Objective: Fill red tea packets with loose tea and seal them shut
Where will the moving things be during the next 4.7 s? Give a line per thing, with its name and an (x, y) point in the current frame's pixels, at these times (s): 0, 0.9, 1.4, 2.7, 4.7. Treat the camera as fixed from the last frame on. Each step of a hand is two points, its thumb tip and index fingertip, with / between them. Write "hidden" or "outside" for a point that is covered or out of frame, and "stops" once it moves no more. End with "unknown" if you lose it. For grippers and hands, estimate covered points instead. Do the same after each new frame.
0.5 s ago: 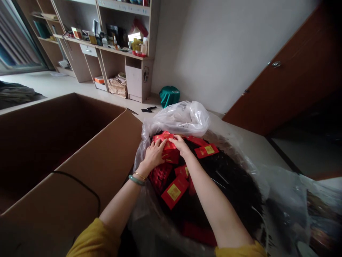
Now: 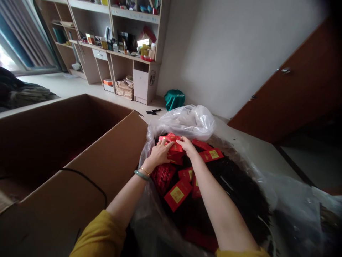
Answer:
bunch of red tea packets: (173, 148) (179, 151) (129, 127) hidden hidden
red tea packet with gold label: (177, 195) (177, 195) (177, 195) (177, 195) (168, 146)
red tea packet with gold label: (187, 175) (187, 175) hidden (200, 185) (189, 143)
left hand: (172, 160)/(174, 142) (169, 166)/(179, 150) (117, 145)/(131, 124) (188, 210)/(194, 172) (188, 146)/(190, 142)
right hand: (175, 140)/(177, 141) (182, 150)/(183, 150) (141, 124)/(144, 122) (210, 174)/(209, 160) unknown

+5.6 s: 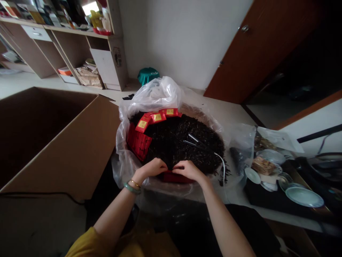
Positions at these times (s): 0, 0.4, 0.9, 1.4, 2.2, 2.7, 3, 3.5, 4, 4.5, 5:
red tea packet with gold label: (175, 176) (179, 147) (173, 153) (168, 154) (170, 151) (170, 151) (171, 150) (166, 147) (163, 144) (159, 142) (159, 141)
left hand: (166, 169)/(170, 172) (175, 146)/(177, 140) (171, 146)/(173, 146) (167, 149)/(171, 146) (171, 155)/(172, 145) (170, 155)/(173, 145) (170, 154)/(173, 143) (164, 151)/(168, 140) (164, 145)/(164, 137) (163, 142)/(158, 134) (164, 141)/(158, 133)
right hand: (173, 171)/(171, 170) (181, 144)/(180, 139) (179, 146)/(179, 135) (173, 147)/(173, 151) (171, 149)/(171, 149) (171, 147)/(168, 148) (173, 145)/(168, 146) (173, 139)/(161, 146) (182, 131)/(173, 139) (159, 140)/(161, 129) (161, 149)/(160, 137)

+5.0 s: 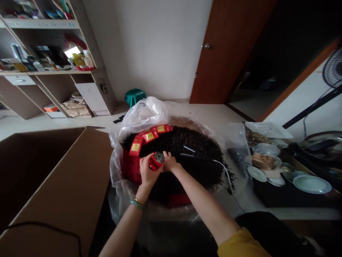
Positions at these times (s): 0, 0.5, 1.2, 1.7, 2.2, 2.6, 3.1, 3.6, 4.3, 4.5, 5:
red tea packet with gold label: (156, 162) (156, 163) (163, 160) (162, 163) (164, 161) (164, 158) (164, 160) (161, 162) (158, 161) stops
left hand: (161, 161)/(153, 154) (161, 163)/(155, 155) (166, 164)/(162, 153) (163, 158)/(165, 156) (164, 157)/(165, 156) (170, 164)/(162, 148) (169, 163)/(162, 153) (167, 162)/(159, 155) (164, 161)/(157, 153) stops
right hand: (160, 169)/(156, 156) (160, 166)/(159, 161) (167, 144)/(169, 140) (163, 147)/(163, 142) (168, 153)/(164, 155) (166, 152)/(166, 157) (161, 155)/(162, 159) (168, 142)/(167, 151) unknown

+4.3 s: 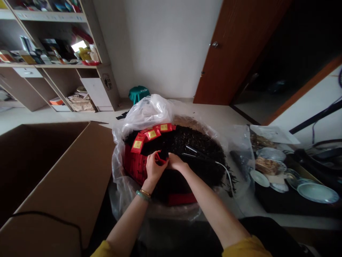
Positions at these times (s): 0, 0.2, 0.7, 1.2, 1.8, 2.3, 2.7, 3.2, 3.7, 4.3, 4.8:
red tea packet with gold label: (160, 159) (160, 159) (160, 158) (160, 158) (161, 159) (162, 159) (163, 160) (163, 159) (167, 160) (171, 168) (170, 171)
left hand: (166, 159)/(159, 151) (166, 159)/(159, 151) (165, 160)/(158, 151) (164, 159)/(158, 151) (165, 161)/(161, 152) (166, 161)/(163, 151) (166, 161)/(163, 151) (168, 161)/(164, 150) (171, 164)/(164, 147) (172, 159)/(175, 158) (170, 157)/(170, 158)

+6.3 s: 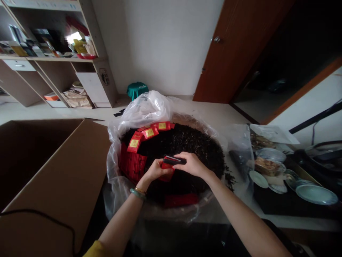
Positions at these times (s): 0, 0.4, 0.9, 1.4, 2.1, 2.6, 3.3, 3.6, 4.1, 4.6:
red tea packet with gold label: (167, 171) (167, 171) (167, 171) (167, 171) (163, 168) (168, 172) (156, 146) (150, 142) stops
black handheld heat sealer: (177, 161) (176, 159) (175, 160) (174, 159) (183, 150) (190, 153) stops
red tea packet: hidden hidden hidden hidden hidden (182, 197) (182, 197) (181, 197) (181, 196) (176, 175)
left hand: (174, 170)/(173, 166) (174, 170)/(172, 167) (174, 170)/(173, 166) (174, 167)/(171, 166) (168, 158)/(166, 157) (166, 156)/(165, 163) (144, 149)/(144, 152) (146, 150)/(136, 146) (166, 161)/(168, 159) (173, 166)/(174, 167)
right hand: (174, 167)/(171, 158) (173, 164)/(172, 158) (172, 165)/(171, 158) (171, 164)/(171, 159) (179, 154)/(180, 147) (171, 157)/(170, 157) (170, 195)/(169, 193) (171, 192)/(166, 195) (169, 193)/(168, 194) (177, 169)/(176, 169)

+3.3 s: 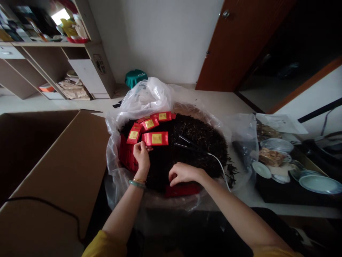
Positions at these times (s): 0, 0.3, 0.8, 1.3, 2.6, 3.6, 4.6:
red tea packet with gold label: (156, 138) (149, 134) stops
red tea packet: (183, 188) (182, 188) (182, 188) (177, 167) (171, 162) (172, 150) (168, 153)
flat red tea packet: hidden hidden hidden (181, 176) (171, 177) stops
left hand: (144, 141)/(144, 144) (146, 142)/(134, 138) (167, 153)/(169, 151) (173, 158)/(175, 159) (171, 156)/(170, 160) (172, 156)/(169, 144) (166, 156)/(168, 145)
right hand: (171, 187)/(170, 185) (172, 183)/(167, 186) (170, 184)/(168, 185) (178, 161)/(176, 160) (173, 151)/(174, 151) (174, 148)/(170, 148) (176, 143)/(164, 154)

